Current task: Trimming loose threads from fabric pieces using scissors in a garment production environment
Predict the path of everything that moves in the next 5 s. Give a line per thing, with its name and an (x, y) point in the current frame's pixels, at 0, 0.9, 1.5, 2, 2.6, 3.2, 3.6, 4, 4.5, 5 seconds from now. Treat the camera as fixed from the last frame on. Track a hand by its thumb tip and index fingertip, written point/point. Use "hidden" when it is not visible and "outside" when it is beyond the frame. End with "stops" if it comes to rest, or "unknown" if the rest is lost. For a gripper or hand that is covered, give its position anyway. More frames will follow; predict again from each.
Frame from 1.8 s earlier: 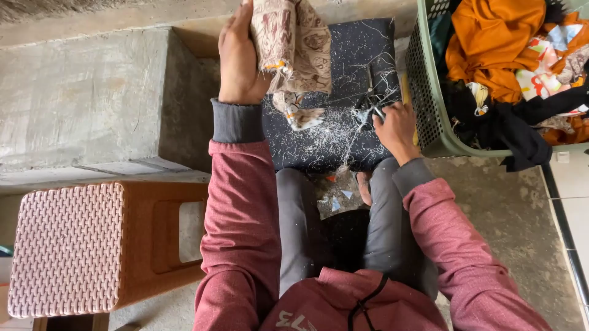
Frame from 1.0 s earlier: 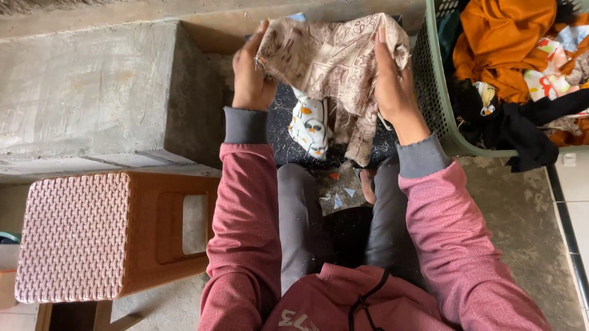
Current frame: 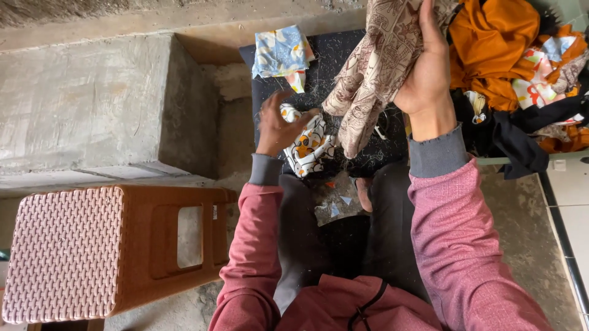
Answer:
beige comic-print fabric piece: (379, 64) (356, 100) (308, 125) (312, 132) (334, 150) (332, 139) (327, 140) (329, 134) (332, 132) (331, 142)
white and orange duck-print fabric scrap: (307, 143) (289, 117) stops
left hand: (315, 115)/(292, 93) (304, 117)/(315, 104) (284, 95)/(297, 102) (269, 95)/(284, 102) (338, 124)/(348, 99) (333, 112)/(332, 105) (317, 122)/(316, 121) (298, 112)/(297, 115) (303, 99)/(304, 100) (317, 136)/(315, 119)
right hand: (429, 7)/outside (396, 48)/(374, 51) (333, 147)/(336, 116) (353, 128)/(349, 128) (357, 104)/(359, 117) (361, 107)/(364, 117) (368, 107)/(375, 117) (374, 97)/(377, 109) (362, 77)/(362, 88) (323, 129)/(331, 132)

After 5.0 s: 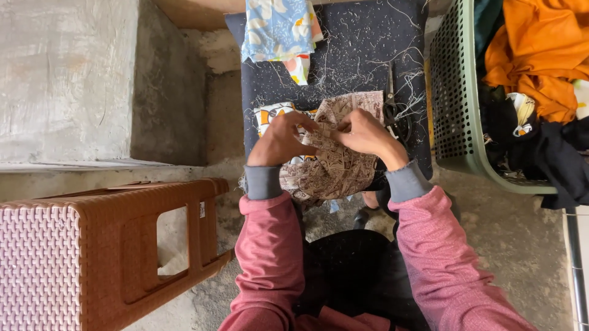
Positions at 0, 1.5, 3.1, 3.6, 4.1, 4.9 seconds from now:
beige comic-print fabric piece: (336, 156) (333, 148) (343, 184) (322, 233) (335, 253) (342, 226)
left hand: (319, 151)/(318, 127) (283, 94)/(286, 94) (27, 188)/(39, 190) outside (101, 194)/(116, 196) (214, 148)/(213, 153)
right hand: (327, 138)/(337, 140) (399, 82)/(391, 86) unknown

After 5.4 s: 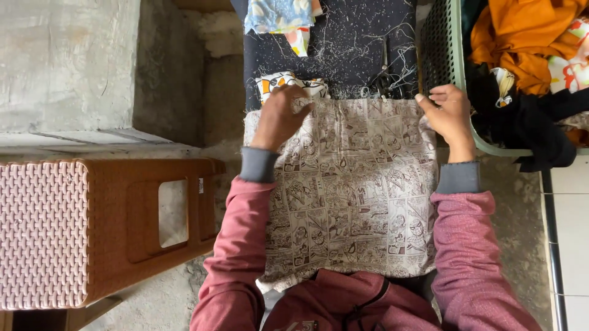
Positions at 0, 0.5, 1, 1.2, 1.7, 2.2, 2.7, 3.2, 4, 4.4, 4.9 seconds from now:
beige comic-print fabric piece: (348, 188) (353, 189) (349, 183) (350, 180) (346, 180) (340, 180) (342, 178) (341, 192) (337, 210) (336, 221) (337, 221)
left hand: (313, 106)/(309, 97) (326, 113)/(318, 100) (336, 99)/(332, 94) (347, 101)/(331, 82) (309, 128)/(283, 131) (274, 107)/(271, 110) (306, 91)/(299, 95) (279, 118)/(284, 120) (226, 176)/(236, 180) (237, 205)/(245, 206) (278, 197)/(270, 179)
right hand: (417, 96)/(432, 93) (372, 101)/(374, 87) (348, 99)/(348, 93) (359, 100)/(358, 95) (395, 94)/(393, 91) (407, 102)/(404, 98) (369, 109)/(367, 97) (325, 136)/(313, 119) (348, 173)/(347, 170) (339, 197)/(338, 195) (320, 193)/(321, 182)

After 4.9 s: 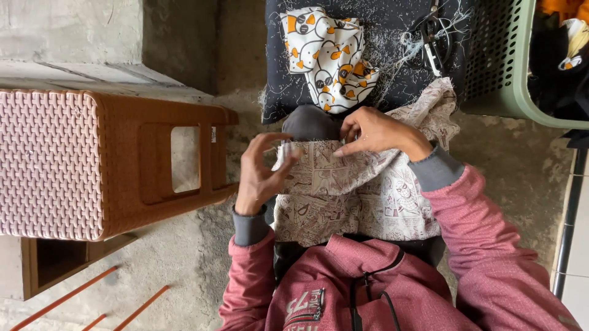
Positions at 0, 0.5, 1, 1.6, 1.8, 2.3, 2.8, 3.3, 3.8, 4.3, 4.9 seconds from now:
beige comic-print fabric piece: (354, 184) (367, 183) (365, 180) (373, 180) (380, 169) (394, 105) (378, 79) (383, 76) (376, 104) (372, 123) (367, 118)
left hand: (296, 153)/(288, 133) (327, 152)/(323, 144) (332, 145)/(327, 142) (364, 132)/(348, 123) (388, 95)/(346, 92) outside outside outside (329, 17)/outside (321, 28)/(317, 12) (302, 23)/outside
right hand: (339, 153)/(342, 141) (344, 140)/(347, 132) (333, 158)/(341, 155) (381, 124)/(380, 123) (404, 108)/(402, 103) (421, 14)/outside outside outside outside outside (398, 52)/(396, 50)

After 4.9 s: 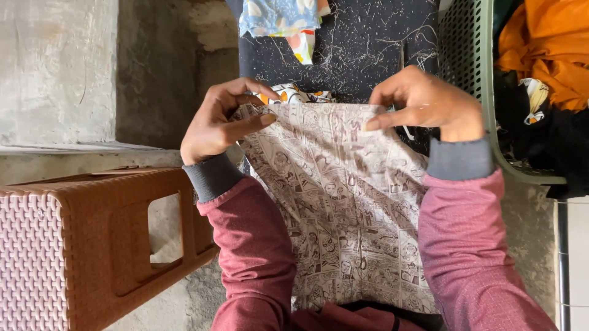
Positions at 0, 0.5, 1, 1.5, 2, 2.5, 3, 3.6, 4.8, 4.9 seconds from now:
beige comic-print fabric piece: (348, 202) (353, 197) (354, 196) (350, 187) (348, 190) (348, 190) (346, 195) (345, 195) (351, 190) (351, 190)
left hand: (273, 120)/(280, 98) (271, 117)/(277, 99) (268, 120)/(272, 103) (274, 111)/(274, 107) (290, 106)/(289, 101) (298, 106)/(291, 107) (299, 104)/(295, 105) (296, 102)/(296, 105) (331, 98)/(304, 97) (329, 102)/(309, 92)
right hand: (372, 131)/(371, 127) (413, 136)/(400, 131) (399, 133)/(386, 117) (392, 92)/(396, 97) (383, 74)/(388, 79) (397, 48)/(397, 54) (343, 99)/(330, 74) (338, 108)/(338, 108) (357, 69)/(364, 76) (359, 64)/(364, 72)

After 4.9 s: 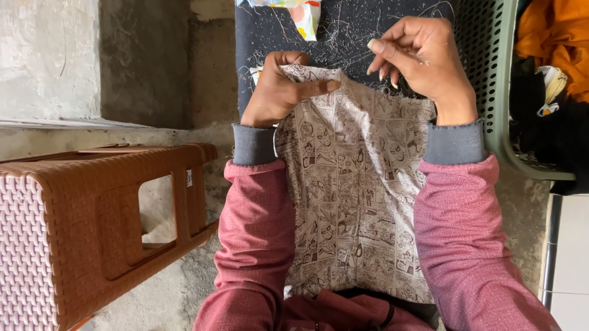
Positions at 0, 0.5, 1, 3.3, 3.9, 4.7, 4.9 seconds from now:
beige comic-print fabric piece: (354, 184) (353, 186) (351, 201) (363, 314) (351, 203) (349, 197) (346, 199)
left hand: (335, 87)/(314, 75) (324, 89)/(276, 80) (346, 104)/(308, 107) outside/(180, 310) (251, 152)/(257, 150) (272, 132)/(249, 114) (283, 116)/(262, 97)
right hand: (370, 45)/(376, 54) (414, 24)/outside (358, 64)/(356, 122) unknown

